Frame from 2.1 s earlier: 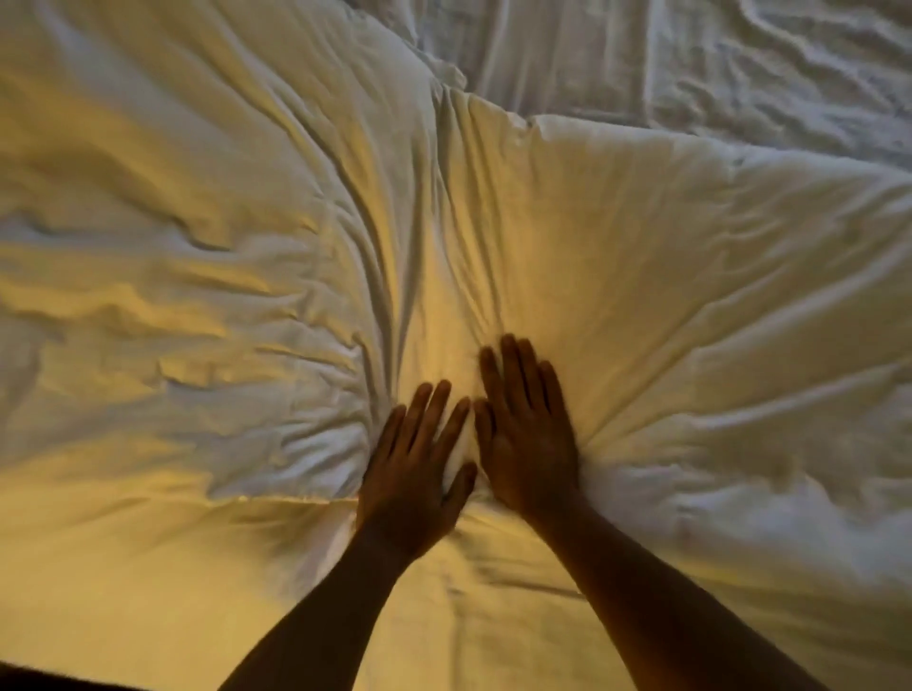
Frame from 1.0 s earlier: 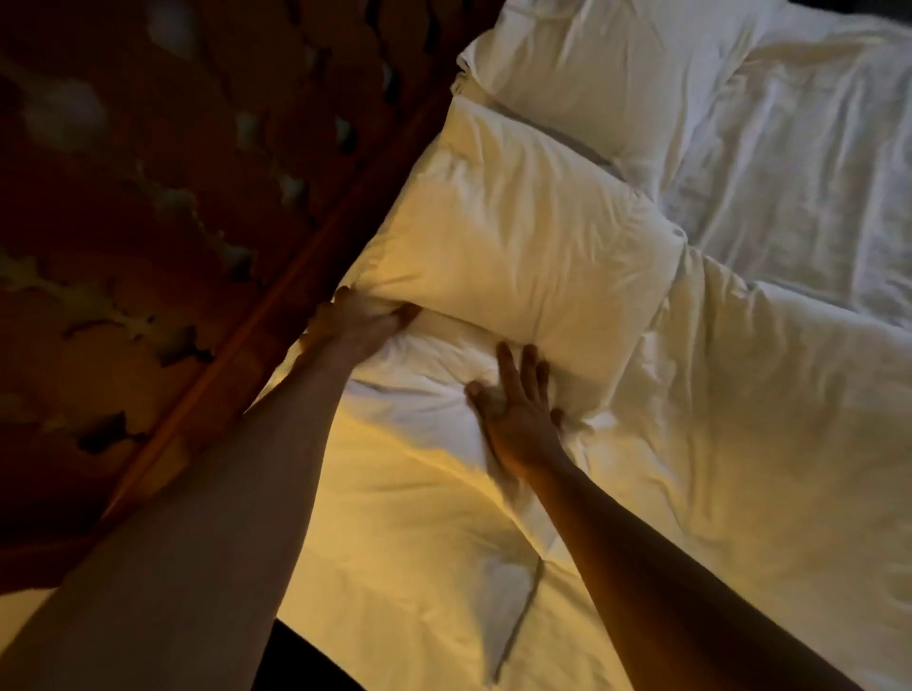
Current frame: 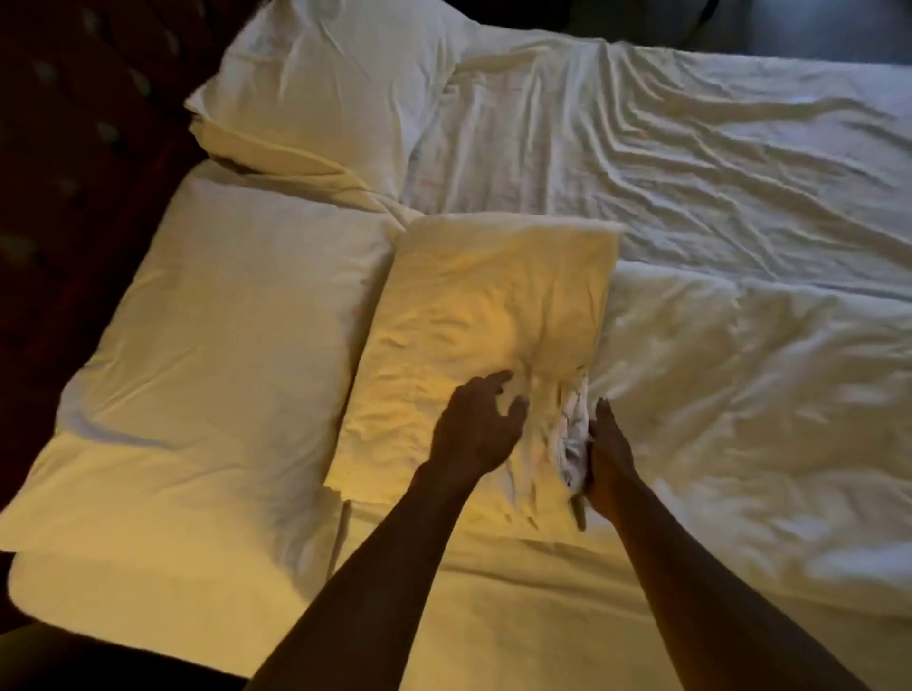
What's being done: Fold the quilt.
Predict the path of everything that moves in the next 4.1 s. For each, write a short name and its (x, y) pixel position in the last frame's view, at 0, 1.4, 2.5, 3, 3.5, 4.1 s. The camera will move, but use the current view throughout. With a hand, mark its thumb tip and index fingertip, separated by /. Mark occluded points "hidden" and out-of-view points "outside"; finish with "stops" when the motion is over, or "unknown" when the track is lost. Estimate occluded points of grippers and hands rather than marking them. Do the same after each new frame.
white quilt: (656, 406) (645, 411) (581, 399) (558, 382) (542, 376) (545, 364)
left hand: (526, 398)/(507, 374) (400, 437)/(369, 385) (375, 315)/(368, 335) (416, 238)/(396, 258) (418, 231)/(410, 242) (456, 294)/(451, 259)
right hand: (591, 399)/(558, 416) (535, 335)/(503, 339) (545, 315)/(544, 348) (547, 250)/(550, 272) (543, 264)/(553, 285) (486, 290)/(505, 260)

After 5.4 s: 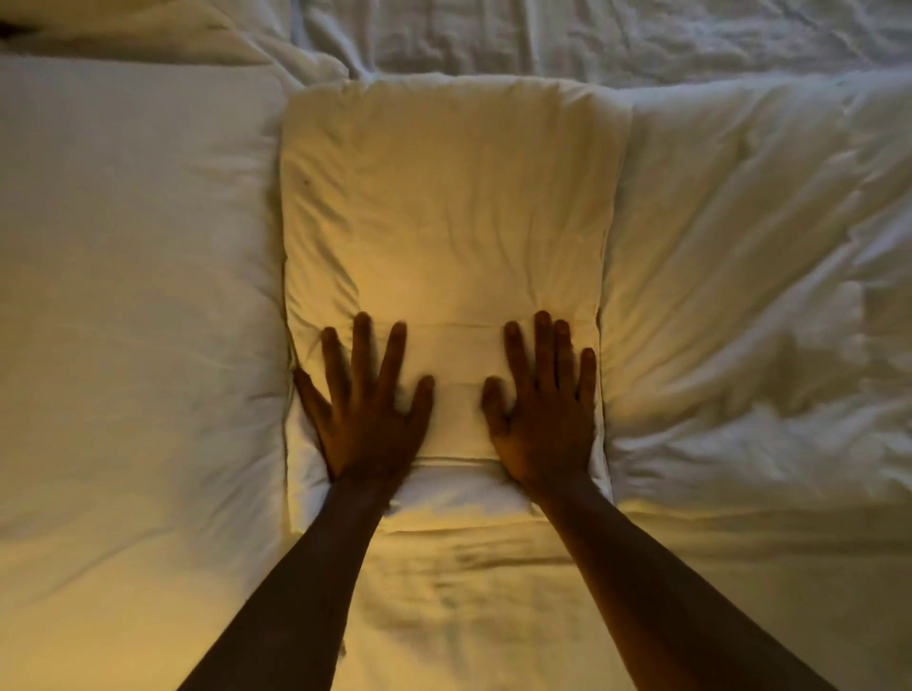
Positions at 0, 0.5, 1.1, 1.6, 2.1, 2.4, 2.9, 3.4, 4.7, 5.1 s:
white quilt: (598, 299) (651, 311) outside outside outside outside outside outside (872, 286) outside
left hand: (424, 385)/(392, 330) (364, 339)/(279, 354) (708, 205)/(613, 213) outside outside (898, 149)/(880, 96) (898, 131)/outside (840, 153)/(872, 106) (740, 162)/(754, 102) (723, 309)/(717, 250)
right hand: (500, 381)/(524, 329) (572, 441)/(580, 387) (662, 456)/(640, 447) outside outside outside (871, 235)/outside (790, 239)/(835, 203) (671, 331)/(735, 294) (720, 366)/(759, 315)

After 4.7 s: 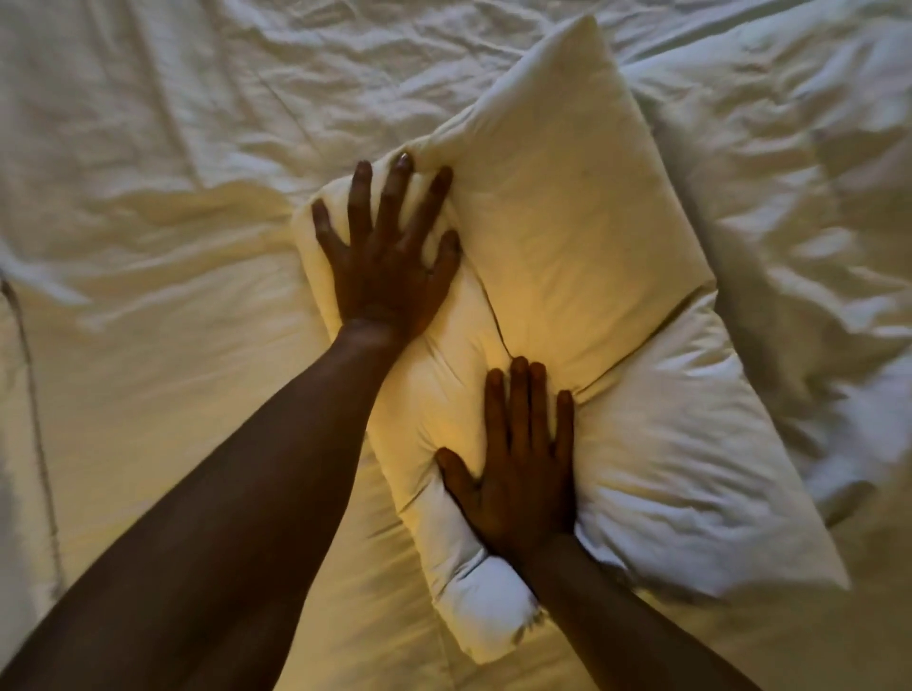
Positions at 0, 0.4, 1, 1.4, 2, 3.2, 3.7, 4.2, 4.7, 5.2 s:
white quilt: (627, 335) (679, 338) (662, 326) (705, 315) outside outside outside outside outside outside
left hand: (450, 238)/(433, 172) (468, 425)/(431, 367) (497, 521)/(441, 484) (446, 476)/(390, 500) outside outside outside outside (855, 61)/outside (820, 64)/(822, 8)
right hand: (450, 444)/(505, 377) (490, 490)/(520, 410) (641, 458)/(678, 392) (652, 463)/(681, 385) outside/(901, 430) outside outside outside (862, 298)/(894, 226) (811, 290)/(842, 224)

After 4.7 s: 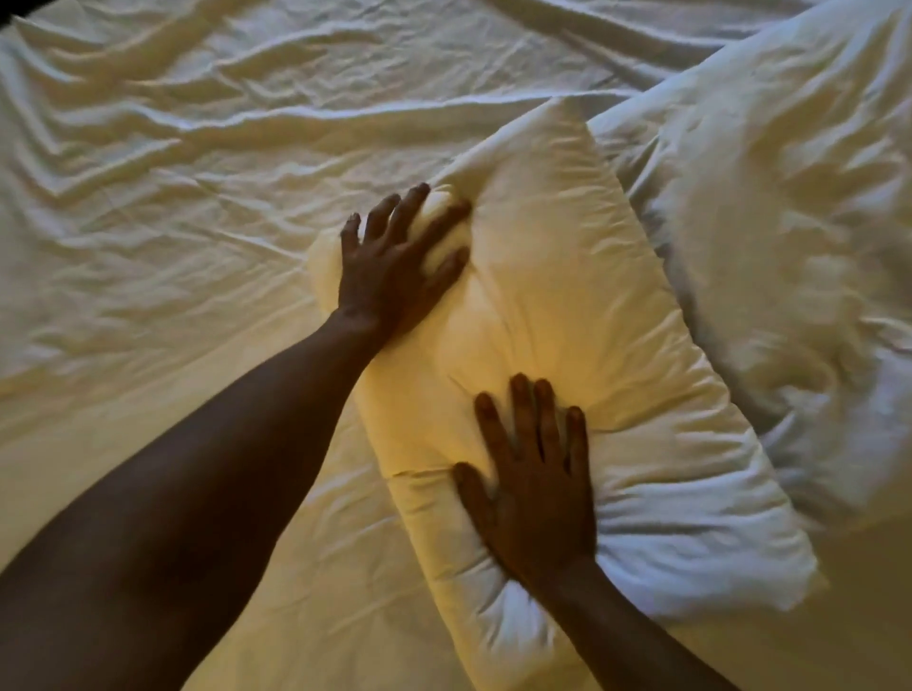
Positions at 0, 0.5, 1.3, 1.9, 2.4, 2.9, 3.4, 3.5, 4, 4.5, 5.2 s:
white quilt: (613, 356) (589, 346) (620, 331) (664, 328) (615, 330) (594, 332) (637, 353) (650, 361) (398, 566) (421, 590) (702, 472)
left hand: (457, 256)/(455, 203) (449, 249)/(446, 202) (489, 425)/(451, 385) (464, 357)/(419, 313) (461, 234)/(428, 204) (452, 226)/(421, 202) (443, 427)/(411, 451) (436, 443)/(432, 503) outside outside/(145, 665) (741, 282)/(718, 233)
right hand: (469, 463)/(494, 397) (465, 441)/(485, 383) (607, 452)/(637, 388) (596, 373)/(630, 312) (515, 200)/(523, 166) (501, 181)/(515, 158) (642, 382)/(661, 317) (655, 418)/(675, 352) (373, 629)/(394, 536) (474, 618)/(469, 586) outside

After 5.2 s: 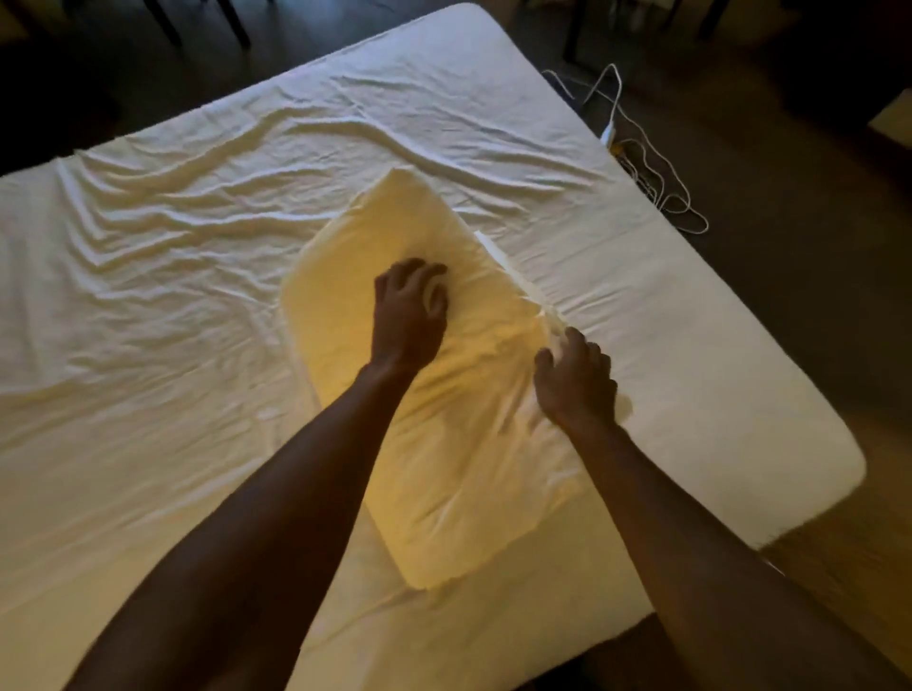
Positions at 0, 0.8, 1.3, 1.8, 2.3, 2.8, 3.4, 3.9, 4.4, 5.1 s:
white quilt: (449, 385) (452, 403) (451, 410) (448, 420) (457, 405) (468, 394) (452, 367) (451, 372) (462, 397) (486, 429)
left hand: (441, 295)/(441, 278) (474, 270)/(488, 242) (480, 276)/(492, 249) (482, 277)/(491, 255) (403, 290)/(408, 258) (403, 288)/(403, 259) (433, 420)/(388, 412) (431, 429)/(389, 422) (376, 290)/(334, 278) (390, 293)/(362, 290)
right hand: (544, 354)/(562, 341) (531, 351)/(558, 324) (521, 325)/(553, 308) (472, 308)/(498, 292) (472, 441)/(493, 404) (461, 424)/(481, 392) (536, 390)/(563, 352) (528, 397)/(558, 362) (405, 250)/(418, 213) (414, 262)/(428, 243)

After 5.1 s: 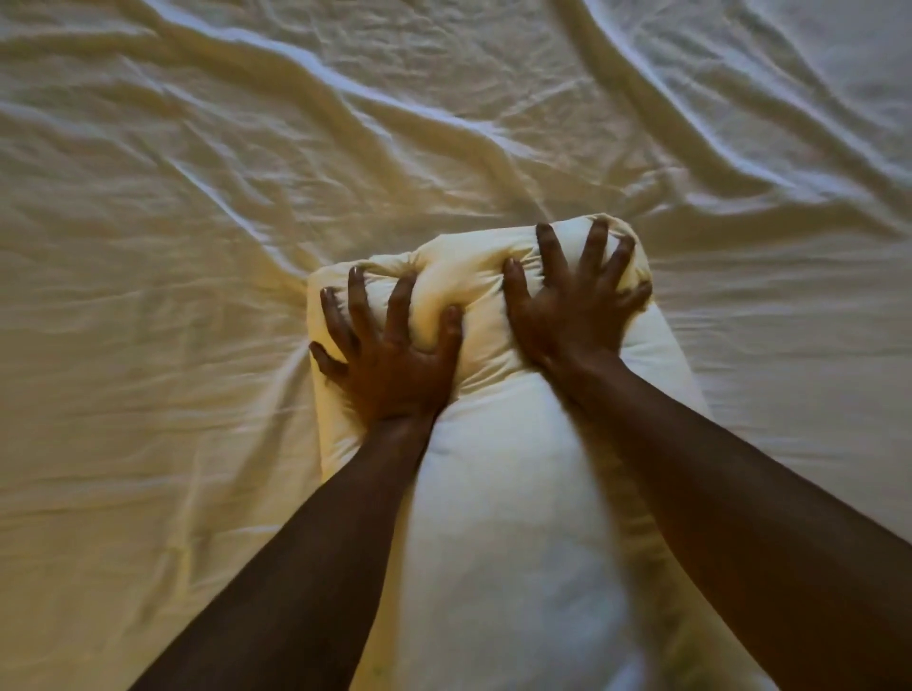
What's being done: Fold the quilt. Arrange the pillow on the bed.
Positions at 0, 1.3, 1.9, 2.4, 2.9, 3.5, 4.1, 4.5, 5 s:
white quilt: (506, 470) (403, 645) outside outside stops
left hand: (451, 311)/(407, 279) outside unknown
right hand: (515, 266)/(550, 229) outside unknown

